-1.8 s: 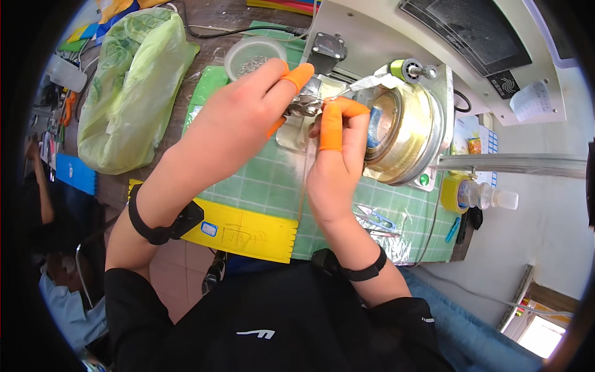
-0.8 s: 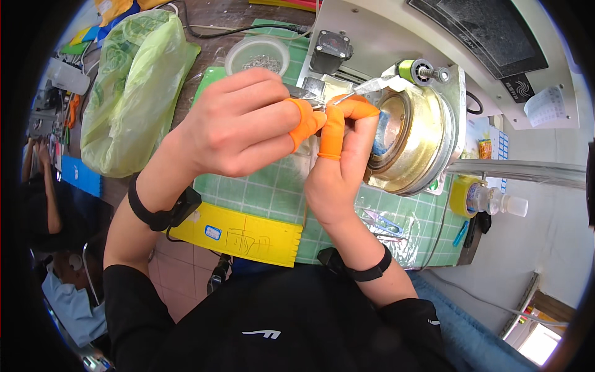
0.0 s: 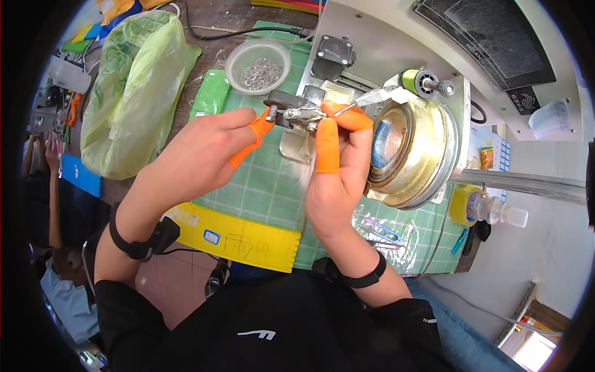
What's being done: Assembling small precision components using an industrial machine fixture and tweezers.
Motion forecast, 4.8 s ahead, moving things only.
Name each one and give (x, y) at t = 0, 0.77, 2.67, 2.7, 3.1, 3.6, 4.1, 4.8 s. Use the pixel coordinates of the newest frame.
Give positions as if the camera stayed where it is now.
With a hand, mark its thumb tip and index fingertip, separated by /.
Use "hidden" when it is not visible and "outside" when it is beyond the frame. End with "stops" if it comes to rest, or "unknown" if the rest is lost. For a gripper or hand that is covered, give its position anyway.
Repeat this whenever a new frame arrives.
thin wooden stick: (303, 200) (303, 200) (303, 200) (303, 200) (325, 195) (335, 179) (347, 173) (312, 198)
left hand: (248, 150)/(251, 138) (390, 76)/(419, 66) (297, 234)/(305, 229) (300, 231)/(308, 224) (300, 220)/(307, 209) (295, 215)/(303, 206) (293, 214)/(301, 203) (287, 207)/(297, 201)
right hand: (316, 129)/(329, 109) (341, 106)/(338, 94) (318, 223)/(315, 214) (319, 225)/(315, 216) (321, 201)/(323, 178) (328, 215)/(338, 177) (348, 246)/(356, 210) (398, 234)/(429, 205)

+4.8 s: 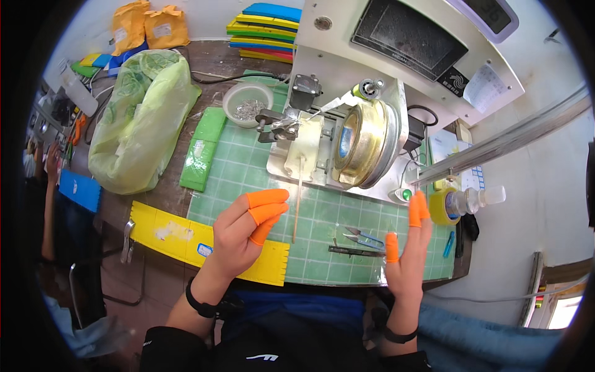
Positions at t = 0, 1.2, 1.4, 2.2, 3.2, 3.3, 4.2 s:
left hand: (273, 212)/(282, 204) (227, 108)/(236, 105) (224, 106)/(234, 102) (210, 108)/(223, 97) (197, 106)/(211, 93) (192, 105)/(206, 92) (187, 99)/(209, 87)
right hand: (380, 235)/(403, 202) (414, 238)/(422, 224) (410, 238)/(412, 228) (409, 238)/(406, 239) (438, 262)/(414, 282) (474, 295)/(441, 310) outside

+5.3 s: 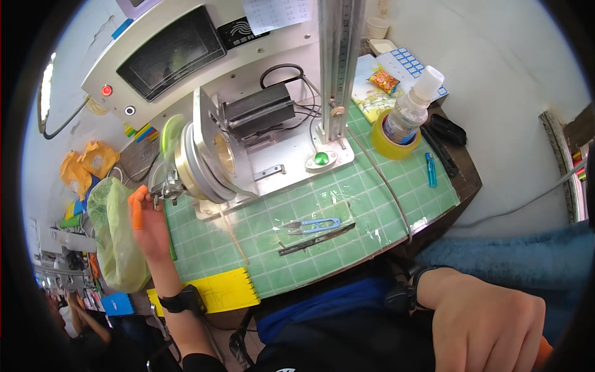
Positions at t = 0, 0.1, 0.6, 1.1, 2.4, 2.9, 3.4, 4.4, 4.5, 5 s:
blue thread snips: (312, 225) (312, 225) (312, 225) (312, 225) (312, 225) (311, 221) (297, 231) (186, 212) (185, 210) (183, 206)
left hand: (134, 209)/(136, 193) (135, 208)/(136, 191) (137, 206)/(139, 194) (141, 203)/(142, 191) (152, 184)/(157, 176) (172, 186)/(169, 178) (171, 184)/(166, 180) (165, 185)/(165, 177) (166, 184)/(166, 176) (157, 184)/(157, 176)

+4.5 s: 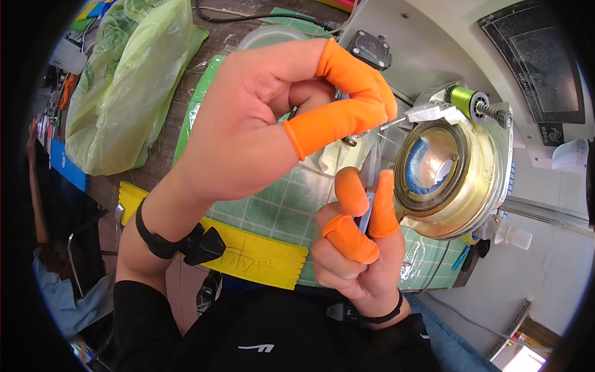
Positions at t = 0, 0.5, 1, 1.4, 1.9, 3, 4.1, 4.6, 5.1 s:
blue thread snips: (368, 203) (363, 187) (371, 305) (374, 273) (397, 243) (390, 245) stops
tiny metal hook with thin line: hidden hidden hidden hidden hidden hidden (349, 128) (371, 128) hidden
left hand: (352, 118)/(361, 106) (357, 113)/(366, 99) (227, 25)/(245, 12) (193, 86)/(210, 68) (128, 206)/(126, 175) (262, 78)/(314, 128) (301, 153)/(319, 139) (354, 141)/(360, 116) (338, 185)/(355, 175)
right hand: (392, 172)/(359, 202) (384, 162)/(357, 184) (373, 305)/(353, 304) (363, 279)/(364, 267) (394, 244)/(397, 233) (376, 146)/(364, 124) (353, 141)/(361, 123) (369, 140)/(370, 127) (346, 188)/(351, 171)

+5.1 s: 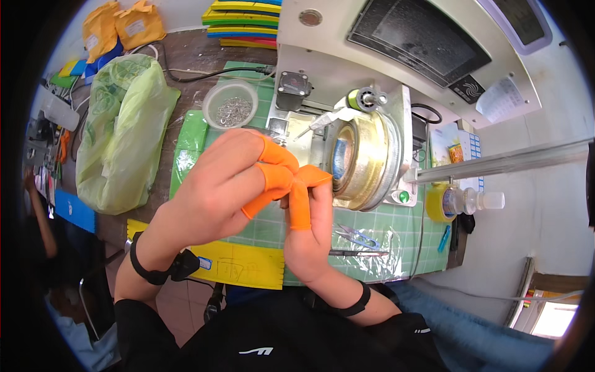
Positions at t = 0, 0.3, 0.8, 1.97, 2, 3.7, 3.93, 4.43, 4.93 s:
black tweezers: (356, 253) (356, 253) (356, 253) (356, 253) (356, 253) (356, 253) (344, 263) (454, 250) (349, 195)
small white glue bottle with needle tip: (490, 200) (490, 200) (490, 196) (405, 146) (404, 147) (489, 200) stops
left hand: (277, 187)/(282, 175) (275, 172)/(275, 164) (272, 169)/(270, 162) (286, 174)/(279, 166) (286, 174)/(278, 166) (268, 162)/(266, 154) (276, 168)/(275, 160) (285, 168)/(282, 159) (284, 168)/(284, 161)
right hand: (287, 189)/(288, 176) (298, 244)/(296, 237) (493, 201)/(495, 195) (405, 160)/(420, 109) (403, 160)/(419, 109) (368, 265)/(368, 254) (361, 268)/(358, 256) (510, 296)/(489, 246) (361, 196)/(367, 152)

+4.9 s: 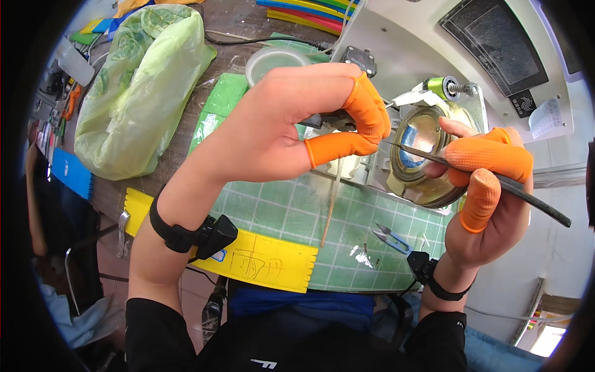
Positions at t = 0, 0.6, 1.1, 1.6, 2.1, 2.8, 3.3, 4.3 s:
black tweezers: (483, 174) (475, 178) (510, 201) (384, 259) (397, 256) stops
tiny metal hook with thin line: (384, 140) (382, 147) hidden hidden hidden hidden hidden (425, 325)
left hand: (359, 145)/(364, 135) (358, 146)/(361, 134) (359, 150)/(359, 138) (354, 146)/(349, 135) (358, 168)/(361, 159) (53, 235)/(49, 216) unknown
right hand: (485, 178)/(465, 139) (463, 190)/(454, 144) (519, 230)/(502, 172) (393, 263)/(399, 254) (463, 203)/(483, 200) (453, 282)/(470, 263) (450, 350)/(456, 322) (404, 346)/(438, 314)

